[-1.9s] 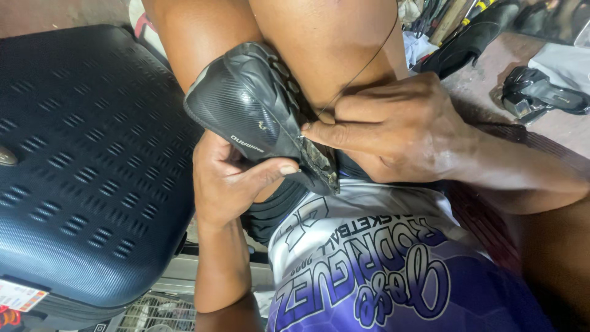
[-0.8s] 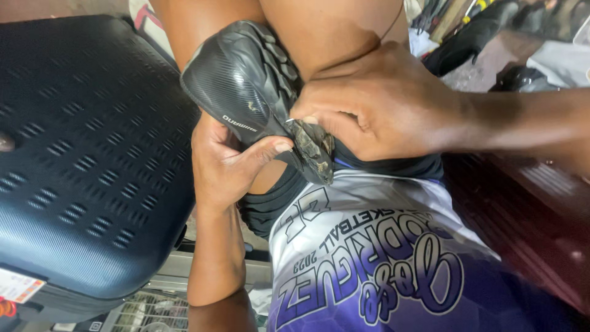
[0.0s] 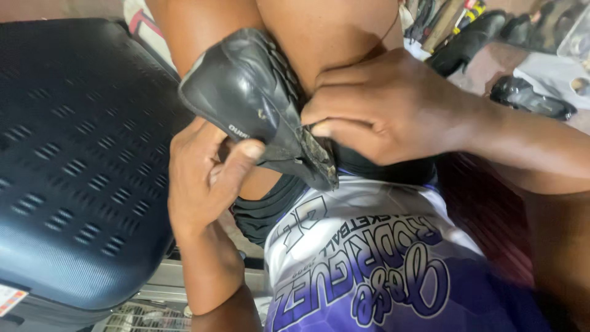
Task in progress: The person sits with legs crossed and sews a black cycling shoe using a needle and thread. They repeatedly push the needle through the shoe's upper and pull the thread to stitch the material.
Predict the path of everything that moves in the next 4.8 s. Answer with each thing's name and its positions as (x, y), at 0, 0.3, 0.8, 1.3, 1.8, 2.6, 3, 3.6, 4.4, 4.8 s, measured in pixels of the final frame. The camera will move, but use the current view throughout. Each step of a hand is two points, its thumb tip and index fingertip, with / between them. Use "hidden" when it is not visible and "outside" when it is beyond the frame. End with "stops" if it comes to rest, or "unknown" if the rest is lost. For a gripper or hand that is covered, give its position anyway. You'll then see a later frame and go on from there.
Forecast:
black Shimano cycling shoe: (256, 108) (269, 103) (265, 100) (282, 99) (269, 94) (273, 93) (275, 93) (264, 79) (273, 94) (278, 98)
stitching awl needle: (309, 126) (324, 112) (318, 110) (334, 111) (318, 106) (326, 105) (330, 104) (372, 110) (367, 110) (358, 102)
black thread: (387, 32) (220, 140) (218, 122) (379, 31) (375, 30) (379, 32) (389, 36) (361, 103) (360, 80) (366, 84)
left hand: (267, 148)/(256, 124) (202, 136)/(200, 145) (193, 107)/(214, 114) (252, 118)/(250, 129) (264, 109)/(266, 111) (257, 110)/(258, 114) (250, 113)/(243, 111) (356, 129)/(345, 106) (259, 128)/(247, 124) (218, 132)/(226, 142)
right hand: (317, 129)/(314, 121) (341, 112)/(324, 107) (337, 111)/(321, 104) (345, 112)/(333, 108) (338, 110)/(320, 101) (317, 123)/(341, 103) (340, 112)/(400, 90) (372, 124)/(427, 107) (374, 126)/(384, 121) (385, 121)/(390, 77)

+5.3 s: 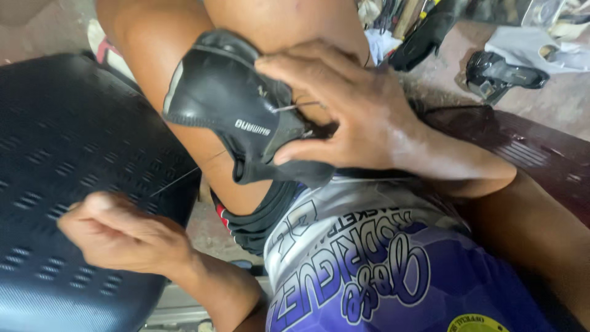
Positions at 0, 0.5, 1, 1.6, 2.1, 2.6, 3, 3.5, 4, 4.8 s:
black Shimano cycling shoe: (247, 113) (247, 119) (248, 117) (231, 121) (241, 144) (243, 140) (245, 129) (238, 135) (263, 123) (250, 119)
stitching awl needle: (302, 105) (315, 106) (319, 103) (285, 139) (255, 170) (251, 163) (274, 138) (272, 140) (332, 106) (294, 126)
black thread: (189, 172) (170, 154) (197, 145) (304, 113) (352, 84) (352, 84) (352, 84) (352, 84) (185, 177) (215, 183)
left hand: (96, 195)/(120, 206) (237, 149)/(235, 144) (112, 175)/(121, 172) (241, 144)/(239, 134) (187, 161)/(210, 121) (194, 154)/(215, 114) (277, 179)/(243, 122) (283, 176)/(241, 120) (169, 178)/(179, 182) (236, 142)/(242, 145)
right hand: (284, 164)/(267, 65) (276, 158)/(253, 64) (280, 158)/(262, 67) (330, 88)/(318, 70) (289, 162)/(257, 160) (296, 155)/(259, 156) (303, 132)/(282, 133) (288, 134)/(287, 134) (316, 119)/(309, 115) (309, 124)/(292, 126)

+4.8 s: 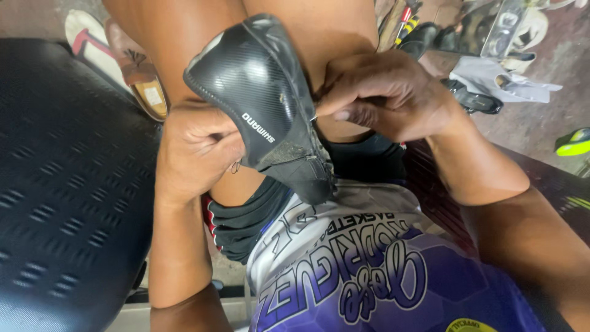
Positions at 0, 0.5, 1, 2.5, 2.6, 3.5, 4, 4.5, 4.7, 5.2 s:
black Shimano cycling shoe: (267, 108) (256, 109) (263, 106) (262, 110) (264, 113) (292, 115) (295, 108) (292, 112) (292, 107) (245, 121)
stitching awl needle: (318, 117) (305, 113) hidden hidden (429, 34) (303, 84) (323, 78) (324, 83) (324, 85) (335, 119)
black thread: (236, 166) (375, 48) (376, 47) (336, 110) (329, 114) (217, 131) (236, 112) (210, 107) (348, 41) (348, 41)
left hand: (253, 129)/(259, 133) (262, 122)/(260, 125) (250, 121)/(241, 130) (244, 132)/(230, 148) (228, 131)/(217, 153) (102, 114)/(108, 146) (217, 121)/(222, 119) (116, 103)/(128, 101) (270, 123)/(261, 107) (195, 112)/(212, 80)
right hand: (331, 117)/(318, 117) (341, 111)/(306, 106) (323, 114)/(322, 111) (403, 94)/(401, 96) (397, 56)/(396, 46) (270, 124)/(255, 38) (282, 112)/(275, 27) (277, 112)/(272, 28) (283, 108)/(277, 27) (369, 112)/(352, 115)

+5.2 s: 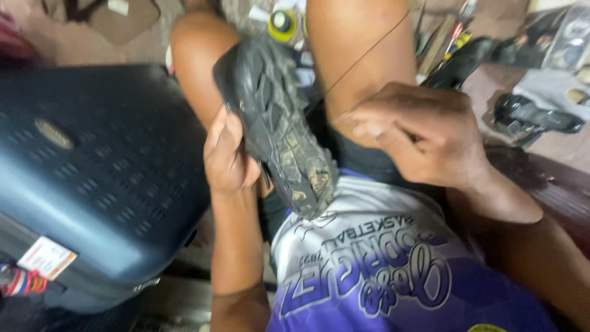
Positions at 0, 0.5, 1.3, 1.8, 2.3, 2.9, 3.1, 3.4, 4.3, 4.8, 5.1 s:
black Shimano cycling shoe: (277, 127) (286, 131) (282, 124) (301, 126) (305, 122) (290, 116) (281, 115) (276, 113) (276, 110) (277, 117) (274, 89)
stitching awl needle: (339, 121) (286, 137) (309, 132) (337, 126) (359, 121) (330, 126) (325, 125) (318, 123) hidden hidden (365, 109)
black thread: (364, 55) (364, 55) (364, 55) (234, 135) (231, 141) (346, 60) (351, 55) (347, 57) (339, 57) (336, 105) (340, 111)
left hand: (232, 117)/(248, 92) (237, 119)/(261, 87) (307, 151)/(288, 109) (220, 139)/(218, 133) (207, 148)/(213, 150) (273, 132)/(273, 141) (278, 127)/(280, 132) (283, 126)/(281, 128) (269, 132)/(271, 133) (261, 133)/(255, 139) (251, 135)/(238, 130)
right hand: (369, 114)/(355, 117) (322, 141)/(299, 133) (326, 134)/(323, 130) (345, 123)/(339, 121) (358, 124)/(345, 118) (343, 127)/(331, 119) (341, 126)/(328, 120) (334, 128)/(323, 119) (329, 130)/(331, 114) (353, 99)/(403, 99) (368, 115)/(411, 106)

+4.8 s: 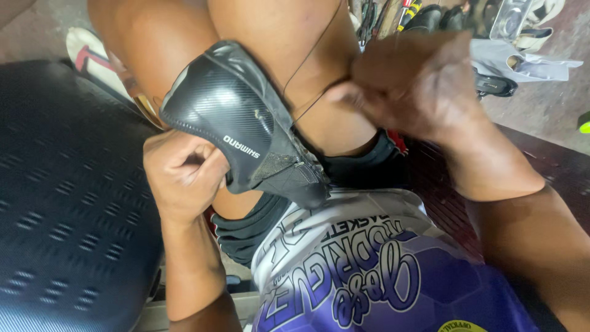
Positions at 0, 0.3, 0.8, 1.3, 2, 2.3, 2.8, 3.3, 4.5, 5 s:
black Shimano cycling shoe: (244, 126) (243, 103) (243, 103) (243, 103) (243, 103) (243, 103) (261, 116) (256, 122) (258, 128) (259, 131)
stitching awl needle: hidden (346, 109) (339, 122) (333, 130) (324, 142) (320, 147) hidden hidden (339, 129) (341, 133)
black thread: (312, 104) (316, 111) (331, 117) (324, 47) (287, 140) (308, 148) (313, 99) (338, 98) (210, 176) (219, 170)
left hand: (225, 144)/(218, 152) (216, 156)/(198, 152) (336, 129)/(337, 110) (308, 132)/(305, 131) (230, 151)/(219, 146) (263, 155)/(249, 119) (331, 177)/(288, 86) (327, 175)/(273, 80) (95, 229)/(140, 227) (219, 174)/(187, 190)
right hand: (330, 97)/(384, 94) (351, 117)/(395, 102) (346, 131)/(388, 107) (341, 169)/(352, 136) (322, 147)/(308, 115) (324, 153)/(328, 144) (359, 73)/(359, 69) unknown

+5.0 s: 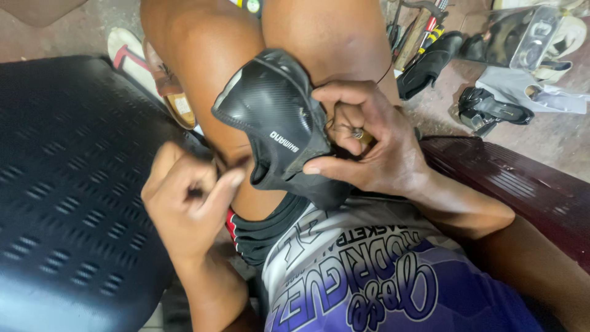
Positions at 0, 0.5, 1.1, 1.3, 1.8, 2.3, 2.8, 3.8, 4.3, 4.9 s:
black Shimano cycling shoe: (279, 127) (278, 126) (285, 125) (282, 126) (276, 126) (276, 115) (270, 122) (307, 135) (313, 134) (268, 132)
stitching awl needle: (358, 134) (354, 130) (364, 131) (361, 130) (349, 130) (355, 121) (345, 133) (359, 146) (373, 126) hidden
black thread: (240, 162) (229, 152) (225, 145) (228, 151) (380, 75) (384, 61) (379, 65) (226, 137) (341, 86) (333, 91)
left hand: (238, 167)/(208, 179) (216, 147)/(206, 160) (165, 140)/(167, 173) (173, 149)/(179, 155) (255, 147)/(229, 172) (240, 142)/(236, 140) (263, 142)/(256, 148) (295, 159)/(280, 157) (296, 156)/(273, 152) (263, 143)/(266, 124)
right hand: (309, 162)/(321, 88) (307, 158)/(319, 84) (312, 163)/(328, 92) (314, 161)/(328, 88) (310, 164)/(319, 94) (312, 162)/(322, 81) (330, 172)/(319, 85) (324, 138)/(339, 140) (337, 115)/(358, 122) (407, 65)/(386, 64)

